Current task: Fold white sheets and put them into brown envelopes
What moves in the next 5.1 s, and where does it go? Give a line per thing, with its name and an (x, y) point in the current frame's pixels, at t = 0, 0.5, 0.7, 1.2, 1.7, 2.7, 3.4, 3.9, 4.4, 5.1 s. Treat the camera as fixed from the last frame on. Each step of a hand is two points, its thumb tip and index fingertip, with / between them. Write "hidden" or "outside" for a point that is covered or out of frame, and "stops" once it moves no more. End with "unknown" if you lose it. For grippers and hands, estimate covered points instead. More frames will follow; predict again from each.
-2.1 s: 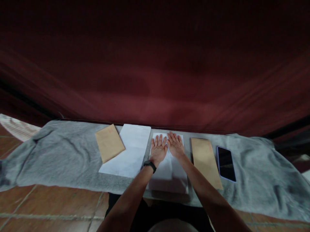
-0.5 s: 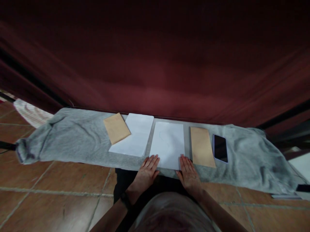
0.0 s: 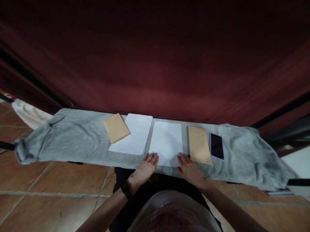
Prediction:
left hand: (151, 165)/(160, 159) (151, 160)/(155, 158) (151, 161)/(155, 161) (153, 146)/(153, 139) (153, 149)/(153, 140) (169, 145)/(166, 137) (165, 143)/(159, 135) (163, 144)/(160, 136) (162, 148)/(158, 140) (169, 153)/(168, 144)
right hand: (180, 167)/(177, 158) (186, 168)/(177, 158) (186, 165)/(179, 157) (183, 150)/(182, 148) (181, 152)/(181, 142) (170, 147)/(168, 139) (174, 143)/(177, 136) (166, 148)/(166, 140) (172, 149)/(174, 140) (173, 150)/(176, 142)

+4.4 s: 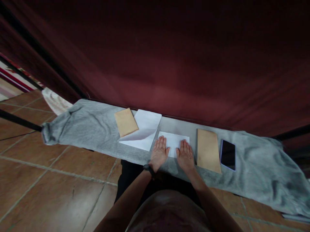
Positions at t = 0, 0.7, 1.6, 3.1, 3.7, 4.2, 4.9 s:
left hand: (168, 148)/(166, 139) (175, 154)/(175, 145) (172, 144)/(170, 135) (175, 162)/(175, 152) (172, 142)/(170, 133) (167, 155)/(167, 145) (160, 148)/(159, 140)
right hand: (178, 150)/(182, 142) (179, 152)/(184, 143) (176, 144)/(178, 137) (177, 168)/(182, 156) (177, 169)/(182, 157) (172, 158)/(172, 149) (178, 150)/(179, 142)

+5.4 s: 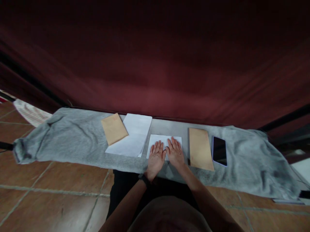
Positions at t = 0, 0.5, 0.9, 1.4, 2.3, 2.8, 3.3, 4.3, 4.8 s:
white paper sheet: (165, 148) (165, 147) (165, 147) (165, 148) (166, 148) (166, 148) (166, 147) (167, 138) (168, 141)
left hand: (165, 152)/(164, 143) (165, 149)/(163, 140) (167, 159)/(168, 149) (163, 164)/(157, 152) (159, 157)/(157, 147) (155, 152)/(150, 143) (152, 152)/(150, 142) (151, 145)/(152, 142) (155, 150)/(153, 151)
right hand: (168, 148)/(168, 140) (170, 148)/(176, 140) (170, 159)/(171, 148) (170, 167)/(176, 155) (170, 167)/(176, 155) (164, 157)/(165, 147) (164, 149)/(164, 141) (173, 144)/(170, 141) (178, 144)/(178, 141)

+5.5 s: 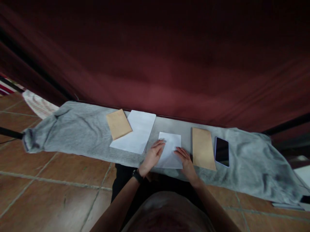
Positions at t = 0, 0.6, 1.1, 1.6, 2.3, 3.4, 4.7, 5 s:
white paper sheet: (169, 150) (169, 149) (184, 136) (173, 141) (171, 146) stops
left hand: (163, 149)/(167, 145) (170, 140)/(170, 137) (160, 143)/(160, 140) (159, 147)/(157, 144) (160, 152)/(160, 147) (171, 148)/(172, 140) (170, 174)/(174, 160) (166, 165)/(163, 150)
right hand: (180, 163)/(174, 153) (178, 167)/(171, 155) (188, 145)/(186, 142) (183, 154)/(184, 152) (170, 154)/(168, 145) (174, 144)/(177, 136) (170, 146)/(169, 139) (172, 150)/(175, 141)

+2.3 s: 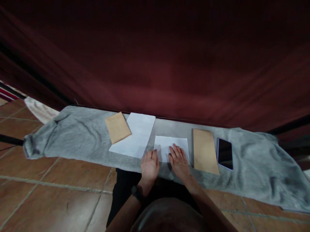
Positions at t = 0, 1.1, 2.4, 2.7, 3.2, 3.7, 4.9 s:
left hand: (160, 156)/(160, 151) (171, 151)/(172, 142) (170, 179)/(175, 164) (167, 169)/(163, 153) (156, 152)/(153, 146) (162, 150)/(160, 152) (157, 169)/(166, 164)
right hand: (170, 157)/(168, 148) (174, 146)/(177, 138) (170, 149)/(169, 141) (173, 153)/(175, 144) (174, 161)/(177, 150) (174, 161)/(177, 151) (182, 175)/(175, 166)

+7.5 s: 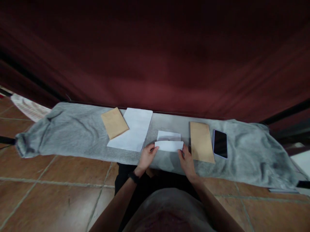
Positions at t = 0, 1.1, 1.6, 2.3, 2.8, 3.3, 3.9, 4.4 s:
left hand: (158, 148)/(158, 150) (160, 140)/(158, 140) (159, 140)/(158, 139) (167, 145)/(167, 138) (168, 149)/(165, 139) (160, 147)/(159, 137) (166, 142)/(164, 133) (160, 151)/(166, 145)
right hand: (179, 151)/(180, 143) (176, 148)/(176, 138) (169, 149)/(170, 140) (170, 149)/(170, 140) (173, 149)/(174, 139) (177, 151)/(179, 140) (172, 153)/(177, 143) (172, 152)/(178, 143)

